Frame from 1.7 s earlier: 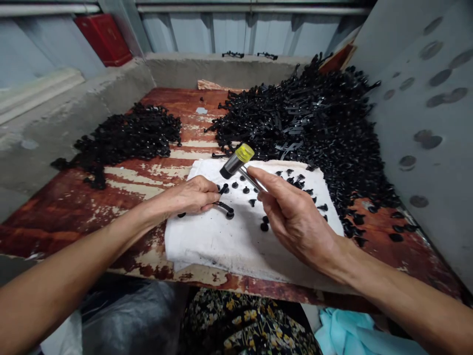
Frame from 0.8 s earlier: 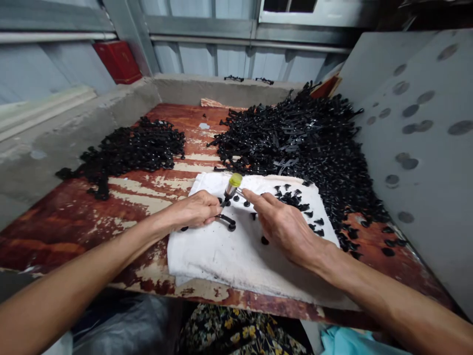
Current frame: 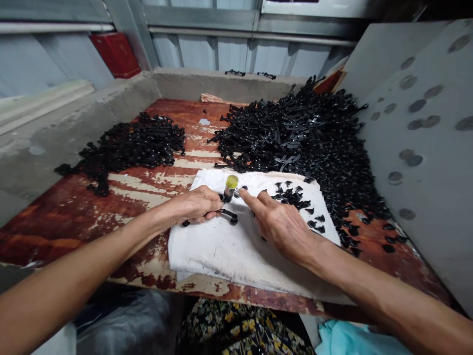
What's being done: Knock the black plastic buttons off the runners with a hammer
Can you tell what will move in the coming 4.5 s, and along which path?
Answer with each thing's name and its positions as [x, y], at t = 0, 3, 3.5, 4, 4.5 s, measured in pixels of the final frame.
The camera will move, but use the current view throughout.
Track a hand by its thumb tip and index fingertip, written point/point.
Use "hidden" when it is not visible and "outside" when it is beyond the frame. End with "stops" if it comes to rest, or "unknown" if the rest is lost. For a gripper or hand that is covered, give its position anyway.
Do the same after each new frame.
small hammer with yellow and black tips: [239, 194] [367, 242] [364, 245] [365, 245] [386, 258]
black branched plastic runner: [216, 210] [218, 205] [211, 220] [213, 215] [227, 219]
left hand: [223, 209]/[211, 216] [236, 199]/[226, 213] [230, 215]/[221, 221] [226, 207]/[228, 213] [234, 221]/[242, 218]
right hand: [266, 210]/[242, 189] [374, 252]/[368, 255] [371, 254]/[373, 257] [372, 259]/[370, 255] [378, 269]/[374, 276]

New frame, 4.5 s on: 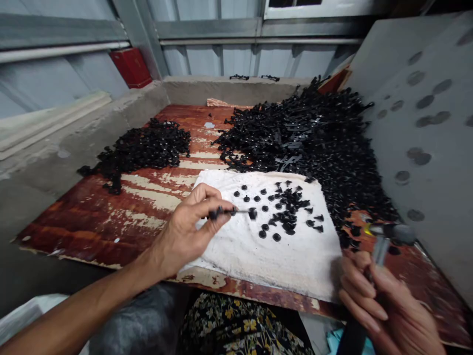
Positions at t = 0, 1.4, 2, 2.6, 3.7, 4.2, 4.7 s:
small hammer with yellow and black tips: [379, 254] [288, 273] [298, 259] [299, 259] [280, 239] [245, 204] [246, 201]
black branched plastic runner: [222, 212] [251, 260] [217, 226] [217, 226] [211, 220] stops
left hand: [228, 214]/[235, 212] [275, 247]/[256, 259] [237, 215]/[224, 224] [234, 215]/[224, 225] [227, 215]/[217, 221] [225, 215]/[216, 219] [225, 213]/[214, 217]
right hand: [369, 265]/[368, 273] [275, 282]/[270, 288] [285, 267]/[279, 269] [285, 267]/[280, 269] [287, 258]/[275, 231] [269, 225]/[245, 202] [273, 226]/[245, 196]

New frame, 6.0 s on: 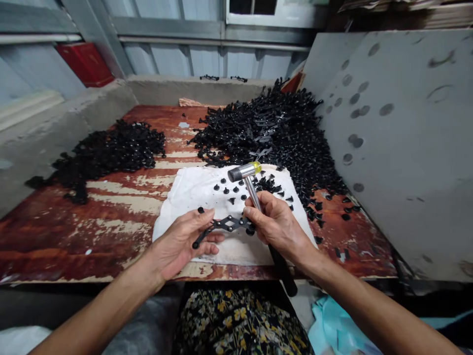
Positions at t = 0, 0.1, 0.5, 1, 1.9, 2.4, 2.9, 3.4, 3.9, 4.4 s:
small hammer with yellow and black tips: [252, 194] [250, 197] [278, 206] [289, 217] [288, 217] [275, 217] [286, 210] [280, 208] [274, 218] [290, 210]
black branched plastic runner: [225, 225] [225, 227] [228, 221] [233, 220] [234, 221] [232, 222] [232, 222] [232, 223] [231, 221] [239, 234]
left hand: [223, 212]/[214, 215] [235, 223]/[226, 225] [236, 216]/[224, 217] [237, 216]/[230, 217] [239, 217]/[231, 217] [238, 215]/[230, 214] [240, 215]/[231, 215] [238, 216]/[229, 217] [233, 213]/[228, 214] [245, 220]/[241, 227]
right hand: [244, 207]/[249, 212] [242, 211]/[246, 214] [267, 216]/[272, 223] [279, 227]/[280, 231] [278, 227]/[279, 231] [285, 234]/[270, 208] [294, 238]/[277, 204] [296, 238]/[276, 206] [292, 236]/[272, 211] [295, 221]/[286, 204]

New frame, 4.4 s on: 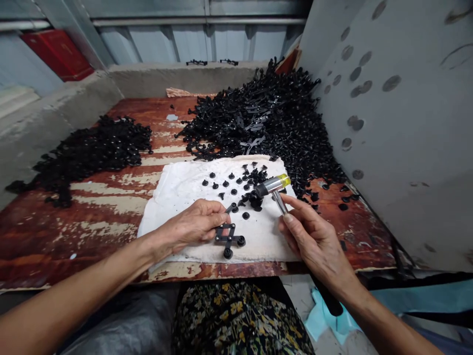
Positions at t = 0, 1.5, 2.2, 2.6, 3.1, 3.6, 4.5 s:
small hammer with yellow and black tips: [281, 204] [265, 208] [255, 200] [254, 202] [251, 206] [270, 229] [299, 210]
black branched plastic runner: [225, 232] [223, 230] [223, 230] [221, 232] [233, 252] [235, 247] [233, 231]
left hand: [232, 217]/[228, 224] [229, 217]/[224, 227] [230, 217]/[222, 224] [230, 218]/[223, 226] [248, 235]/[233, 246] [249, 230]/[239, 243] [247, 219]/[231, 236]
right hand: [285, 215]/[277, 197] [275, 221]/[260, 200] [278, 223]/[251, 197] [279, 225]/[253, 195] [251, 221]/[257, 229] [260, 239]/[263, 248] [290, 217]/[291, 229]

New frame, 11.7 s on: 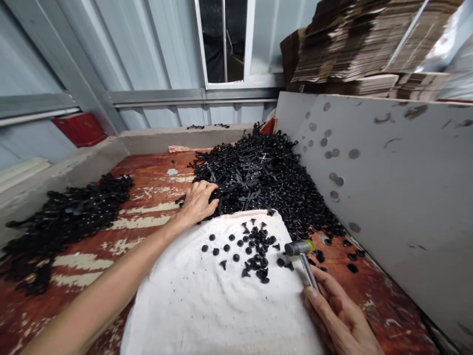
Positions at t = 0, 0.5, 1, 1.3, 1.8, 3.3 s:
small hammer with yellow and black tips: [309, 271] [308, 272] [306, 276] [306, 288] [255, 289] [265, 289]
black branched plastic runner: hidden [212, 185] [199, 259] [211, 301] [220, 334] [204, 266]
left hand: [215, 199]/[217, 189] [219, 195]/[218, 195] [206, 255]/[200, 235] [218, 294]/[213, 263] [219, 327]/[220, 298] [210, 258]/[199, 278]
right hand: [309, 285]/[298, 266] [309, 285]/[299, 267] [306, 290]/[296, 270] [295, 300]/[288, 289] [242, 315]/[250, 318] [261, 305]/[267, 322]

